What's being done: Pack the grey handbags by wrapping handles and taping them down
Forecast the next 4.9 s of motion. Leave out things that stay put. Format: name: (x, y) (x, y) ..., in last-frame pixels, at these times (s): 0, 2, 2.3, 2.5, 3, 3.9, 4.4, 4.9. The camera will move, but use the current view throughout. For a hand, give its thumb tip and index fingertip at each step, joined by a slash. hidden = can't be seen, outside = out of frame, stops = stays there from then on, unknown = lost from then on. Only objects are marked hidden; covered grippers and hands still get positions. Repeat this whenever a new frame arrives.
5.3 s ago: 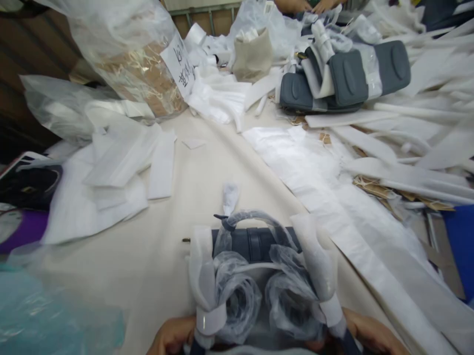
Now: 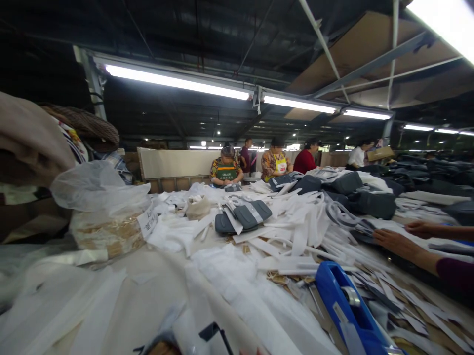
grey handbag with wrapped handles: hidden hidden (192, 332) (192, 328) outside outside outside outside

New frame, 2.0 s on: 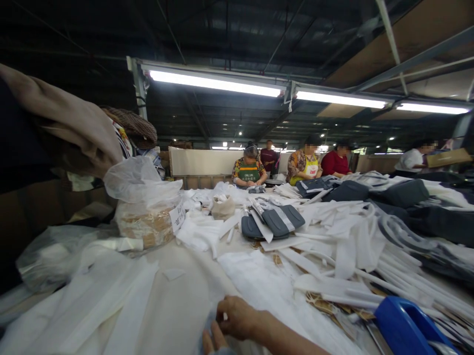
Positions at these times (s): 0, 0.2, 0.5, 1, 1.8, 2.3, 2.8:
grey handbag with wrapped handles: hidden outside (225, 352) outside outside outside outside
right hand: (223, 332)/(216, 330) (234, 341)/(232, 335) (237, 349)/(239, 339) (239, 311)/(241, 309) (216, 344)/(214, 343) unknown

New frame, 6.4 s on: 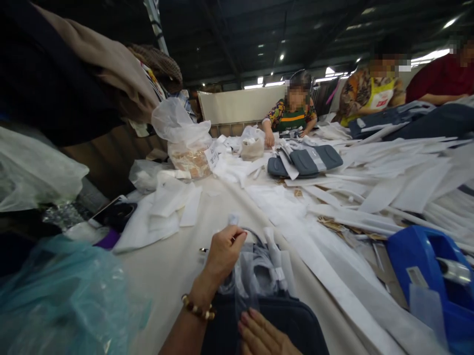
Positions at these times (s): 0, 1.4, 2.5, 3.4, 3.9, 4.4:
grey handbag with wrapped handles: (256, 311) (244, 329) (251, 297) (255, 287) (250, 285) (250, 283)
translucent plastic strip: (246, 281) (242, 299) (244, 280) (248, 268) (246, 268) (247, 272)
left hand: (243, 234)/(246, 241) outside/(248, 331) outside/(250, 293) outside/(253, 289) (244, 322)/(253, 290) (233, 325)/(246, 316)

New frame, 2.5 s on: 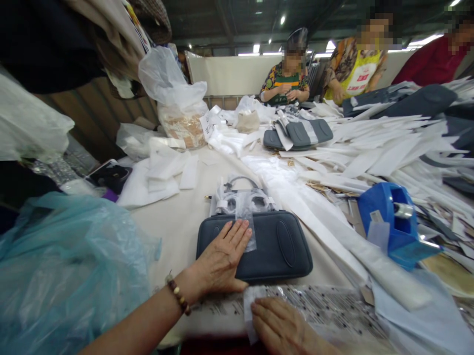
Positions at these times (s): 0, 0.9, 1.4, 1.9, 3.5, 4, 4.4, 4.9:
grey handbag with wrapped handles: (252, 235) (254, 229) (251, 225) (251, 225) hidden hidden (249, 227) (250, 230)
piece of clear tape: hidden hidden hidden hidden (441, 238) (429, 269) (326, 247) (242, 230)
left hand: (246, 285)/(251, 231) (248, 279)/(253, 230) (246, 251)/(253, 230) (239, 251)/(248, 247) unknown

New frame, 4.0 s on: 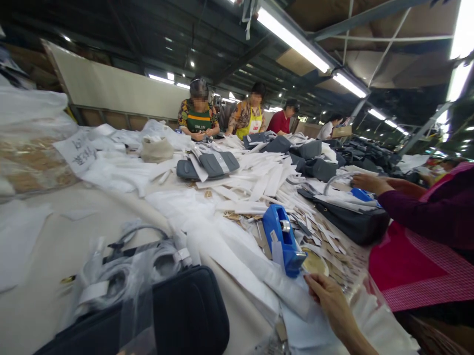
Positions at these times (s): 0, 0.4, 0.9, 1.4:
translucent plastic strip: hidden (131, 328) (140, 323) (140, 318)
piece of clear tape: (304, 277) (241, 301) (125, 345) (134, 344)

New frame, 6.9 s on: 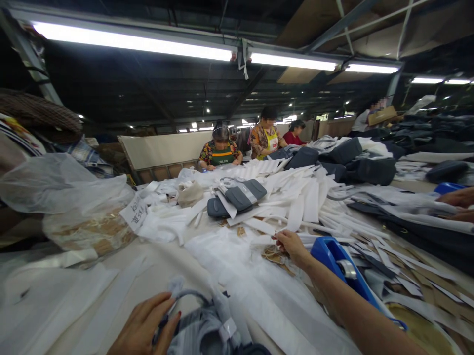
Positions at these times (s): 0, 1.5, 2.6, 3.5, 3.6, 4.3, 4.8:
hang tag with string: (274, 248) (257, 346) outside outside (258, 335) (262, 317) (275, 328)
left hand: (177, 319)/(179, 302) (246, 311)/(251, 306) (211, 282)/(213, 298) outside (253, 341)/outside (258, 330)/(258, 316) (255, 330)/outside
right hand: (271, 231)/(270, 234) (247, 282)/(250, 279) outside outside/(267, 354) outside (266, 333)/(269, 326) (269, 342)/(275, 335)

